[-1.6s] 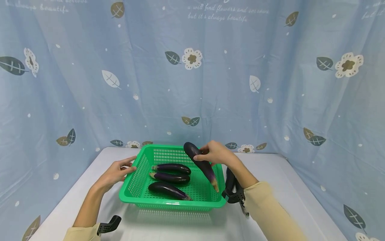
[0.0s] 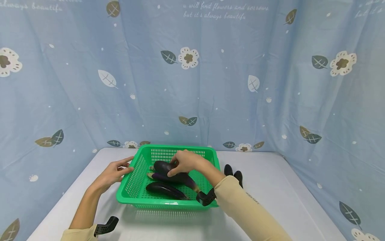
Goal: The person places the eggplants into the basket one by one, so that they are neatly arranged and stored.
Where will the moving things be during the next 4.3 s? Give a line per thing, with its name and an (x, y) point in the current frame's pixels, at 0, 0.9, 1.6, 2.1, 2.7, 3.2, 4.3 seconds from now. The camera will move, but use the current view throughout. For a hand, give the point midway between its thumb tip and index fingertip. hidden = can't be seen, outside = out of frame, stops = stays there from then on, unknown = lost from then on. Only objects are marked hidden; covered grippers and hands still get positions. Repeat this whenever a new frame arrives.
large thick purple eggplant: (177, 175) (169, 189) (163, 193) (162, 194) stops
right hand: (166, 172) (158, 188) (153, 192) (152, 194) (152, 194) (155, 190) (171, 181)

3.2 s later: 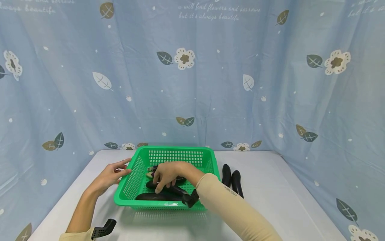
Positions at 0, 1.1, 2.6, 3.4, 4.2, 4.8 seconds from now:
right hand: (152, 190) (168, 181) (209, 167) (227, 172) (234, 175) (238, 179)

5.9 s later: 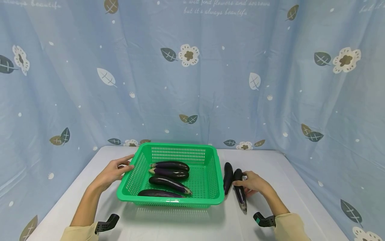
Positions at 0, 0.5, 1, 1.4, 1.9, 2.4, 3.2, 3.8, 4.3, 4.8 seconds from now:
long dark eggplant: (239, 189) (240, 190) (241, 190) (243, 189) (247, 188) (247, 185) (247, 177) (245, 171) (242, 168) (236, 166)
right hand: (239, 181) (239, 181) (240, 181) (242, 180) (243, 178) (241, 176) (241, 166) (238, 159) (234, 156) (229, 155)

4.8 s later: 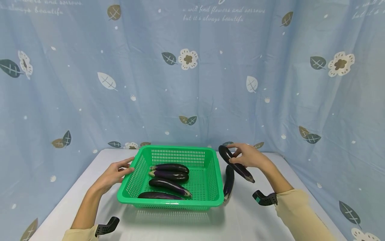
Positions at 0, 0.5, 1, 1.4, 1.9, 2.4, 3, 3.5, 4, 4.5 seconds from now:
long dark eggplant: (235, 165) (228, 164) (217, 162) (204, 165) (195, 171) (188, 174) (178, 175) (174, 176) (171, 177) (169, 178)
right hand: (228, 155) (220, 155) (207, 154) (194, 158) (183, 165) (176, 170) (167, 174) (164, 175) (160, 175) (159, 177)

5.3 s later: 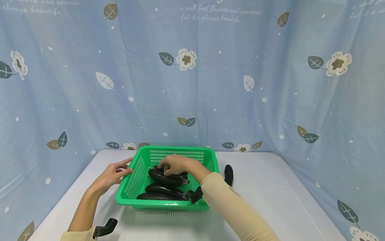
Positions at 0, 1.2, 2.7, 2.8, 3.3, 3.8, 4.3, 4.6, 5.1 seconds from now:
right hand: (158, 174) (186, 163) (222, 161) (223, 162) (228, 165) (230, 170) (228, 173) stops

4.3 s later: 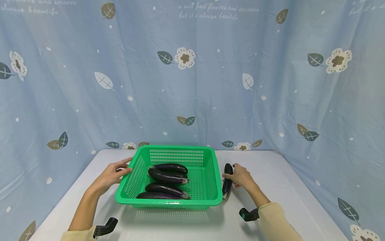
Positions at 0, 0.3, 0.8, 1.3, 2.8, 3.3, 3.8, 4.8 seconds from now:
small slender purple eggplant: (227, 181) (227, 182) (227, 181) (227, 181) (232, 171) (231, 165) (226, 158) (206, 163)
right hand: (228, 172) (227, 173) (227, 174) (227, 173) (230, 162) (230, 154) (225, 147) (202, 152)

